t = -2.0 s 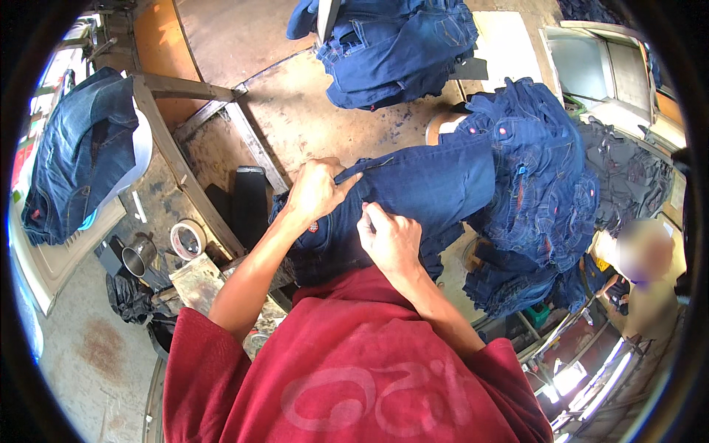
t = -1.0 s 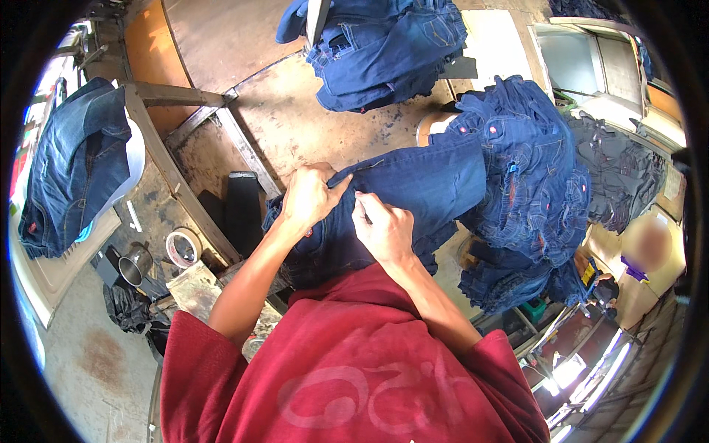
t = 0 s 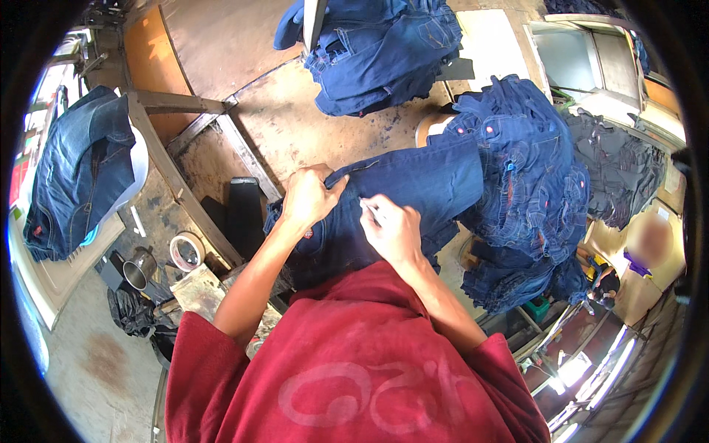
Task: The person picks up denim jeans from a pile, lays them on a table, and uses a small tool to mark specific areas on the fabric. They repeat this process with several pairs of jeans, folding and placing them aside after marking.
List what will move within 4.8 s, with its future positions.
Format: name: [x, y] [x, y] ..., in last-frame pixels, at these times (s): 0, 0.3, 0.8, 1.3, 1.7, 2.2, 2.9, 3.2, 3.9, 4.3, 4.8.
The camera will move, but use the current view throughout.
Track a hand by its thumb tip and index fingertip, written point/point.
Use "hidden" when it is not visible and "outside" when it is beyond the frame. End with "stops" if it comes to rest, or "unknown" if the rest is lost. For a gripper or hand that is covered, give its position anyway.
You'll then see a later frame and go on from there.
dark blue denim jeans: [383, 190] [385, 198] [385, 194] [386, 197] [386, 196] [386, 195] [386, 194] [371, 205] [388, 206] [389, 216] [383, 222]
small silver blade tool: [367, 204] [366, 216] [363, 207] [364, 215] [366, 215] [367, 210] [364, 208] [404, 207] [448, 226] [430, 251] [392, 293]
left hand: [344, 179]/[327, 181] [353, 184]/[333, 180] [351, 178]/[332, 176] [350, 177]/[332, 175] [349, 177]/[334, 176] [349, 177]/[330, 177] [351, 174]/[329, 174] [308, 232]/[248, 215] [350, 256]/[356, 246] [358, 274]/[362, 251] [353, 281]/[348, 255]
right hand: [366, 210]/[367, 206] [367, 221]/[365, 216] [364, 212]/[365, 210] [366, 216]/[367, 215] [364, 216]/[366, 213] [366, 214]/[368, 212] [366, 212]/[366, 209] [407, 216]/[409, 202] [447, 231]/[447, 223] [429, 253]/[434, 251] [388, 293]/[400, 292]

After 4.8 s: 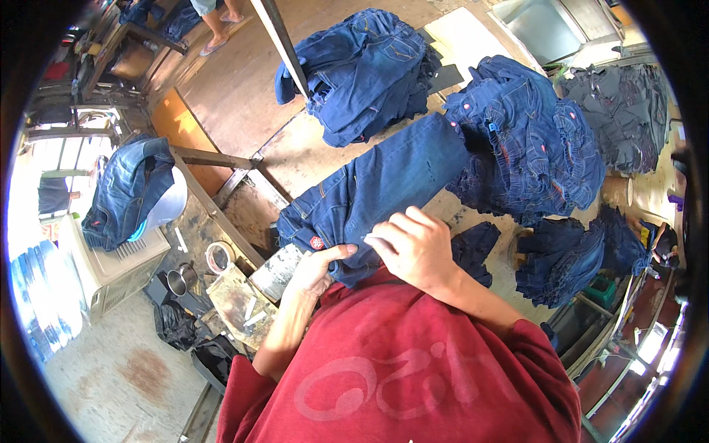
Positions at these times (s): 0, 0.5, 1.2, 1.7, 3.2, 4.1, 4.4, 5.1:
dark blue denim jeans: [369, 195] [364, 195] [364, 191] [373, 192] [399, 165] [407, 159] [406, 159] [412, 157]
small silver blade tool: [374, 240] [375, 223] [362, 223] [415, 142] [423, 149] [434, 178] [436, 175] [443, 178]
left hand: [351, 251]/[349, 234] [355, 249]/[344, 220] [350, 248]/[344, 228] [345, 226]/[344, 212] [427, 197]/[410, 187] [409, 191]/[398, 187] [409, 191]/[396, 188] [418, 186]/[418, 184]
right hand: [370, 240]/[383, 240] [369, 219]/[378, 219] [364, 224]/[368, 215] [413, 146]/[414, 143] [425, 149]/[418, 151] [423, 177]/[433, 189] [425, 175]/[431, 187] [435, 180]/[442, 187]

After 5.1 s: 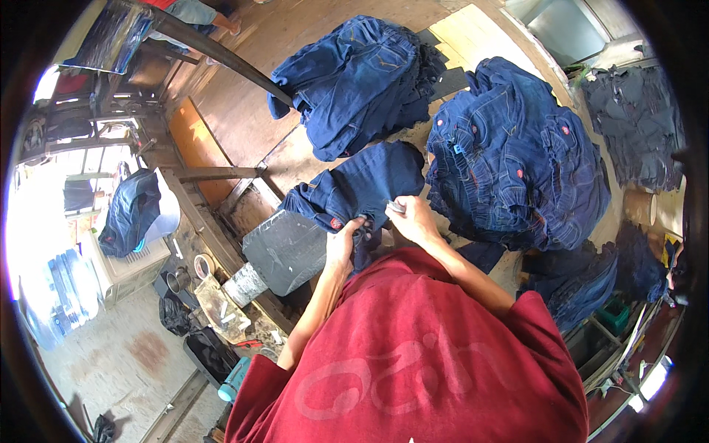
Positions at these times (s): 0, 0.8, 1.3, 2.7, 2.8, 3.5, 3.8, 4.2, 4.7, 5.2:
dark blue denim jeans: [359, 187] [359, 188] [352, 198] [352, 194] [352, 195] [347, 192] [348, 196] [349, 199] [346, 200] [346, 193]
small silver blade tool: [395, 207] [396, 217] [378, 209] [360, 217] [352, 229] [369, 192] [373, 196] [376, 206] [382, 197] [381, 197]
left hand: [359, 218]/[363, 215] [363, 213]/[365, 213] [354, 244]/[358, 224] [349, 247]/[356, 224] [347, 248]/[354, 226] [356, 214]/[344, 206] [358, 212]/[348, 205] [352, 212]/[347, 211] [347, 213]/[340, 211] [364, 210]/[352, 205]
right hand: [385, 210]/[395, 216] [388, 218]/[401, 223] [385, 217]/[387, 212] [359, 229]/[362, 218] [360, 239]/[358, 228] [368, 203]/[372, 187] [372, 207]/[368, 191] [374, 201]/[369, 199] [371, 207]/[377, 199] [377, 199]/[377, 196]

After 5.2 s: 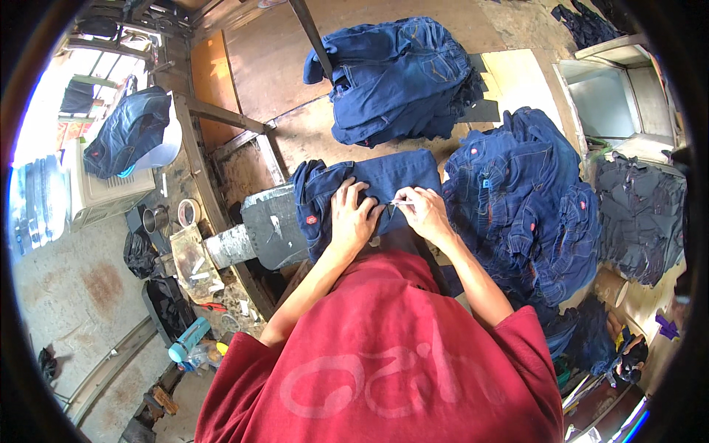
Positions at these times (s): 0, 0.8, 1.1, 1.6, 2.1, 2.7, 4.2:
dark blue denim jeans: [370, 186] [371, 202] [368, 201] [367, 201] [373, 190] [371, 188] [369, 195]
small silver blade tool: [402, 203] [404, 198] [386, 191] [382, 193] [397, 192] [399, 207] [432, 198]
left hand: [382, 209]/[373, 200] [383, 181]/[369, 162] [377, 173]/[361, 164] [379, 173]/[361, 168] [370, 176]/[359, 173] [370, 200]/[363, 196] [345, 226]/[331, 207]
right hand: [398, 203]/[399, 200] [405, 204]/[411, 195] [388, 197]/[387, 190] [381, 196]/[383, 193] [392, 196]/[398, 184] [398, 194]/[401, 193] [416, 200]/[428, 181]

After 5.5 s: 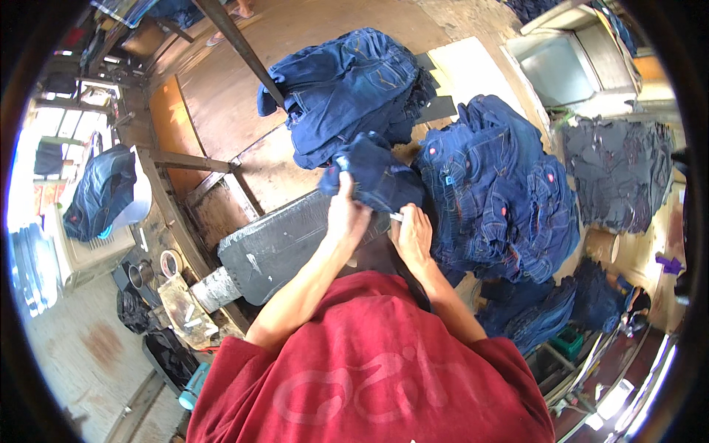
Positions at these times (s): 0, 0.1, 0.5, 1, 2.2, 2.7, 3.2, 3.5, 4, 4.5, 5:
dark blue denim jeans: [372, 177] [361, 184] [350, 182] [403, 183] [308, 231] [305, 236] [299, 227] [296, 224] stops
small silver blade tool: [397, 217] [377, 225] [361, 209] [432, 176] [342, 274] [363, 223] [315, 239] [309, 233] [312, 244] [307, 229] [309, 231]
left hand: [341, 172]/[355, 166] [314, 189]/[327, 181] [289, 190]/[311, 180] [398, 154]/[409, 162] [217, 262]/[236, 245] [259, 217]/[222, 180] [317, 184]/[307, 192] [319, 176]/[307, 168] stops
right hand: [392, 218]/[401, 214] [383, 223]/[385, 220] [361, 216]/[367, 215] [416, 182]/[428, 181] [330, 287]/[342, 276] [364, 231]/[368, 216] [321, 249]/[316, 239] [315, 241]/[310, 234] [315, 253]/[311, 244] [311, 237]/[307, 232] [313, 237]/[310, 234]

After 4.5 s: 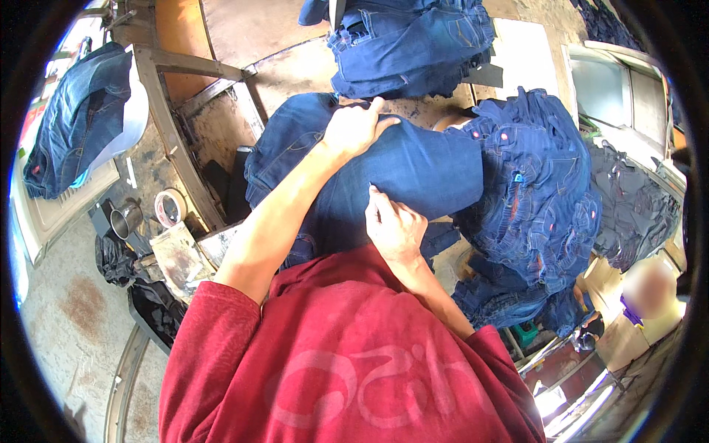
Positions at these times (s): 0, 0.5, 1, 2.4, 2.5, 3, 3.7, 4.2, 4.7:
dark blue denim jeans: [366, 177] [366, 177] [367, 178] [364, 184] [363, 185] [373, 193] [382, 208] [380, 207] [383, 212]
small silver blade tool: [373, 190] [376, 195] [379, 199] [388, 200] [388, 200] [415, 206] [420, 216] [420, 219] [418, 240]
left hand: [396, 124]/[380, 106] [396, 125]/[377, 103] [396, 125]/[377, 106] [362, 217]/[357, 208] [358, 219]/[354, 211] [387, 222]/[374, 200] [383, 223]/[385, 228] [394, 227]/[393, 232] [372, 256]/[379, 202]
right hand: [376, 202]/[373, 195] [380, 202]/[378, 199] [382, 208]/[379, 200] [384, 200]/[392, 194] [387, 197]/[395, 196] [404, 204]/[409, 202] [406, 215]/[409, 210] [406, 218]/[411, 215] [420, 239]/[423, 238]

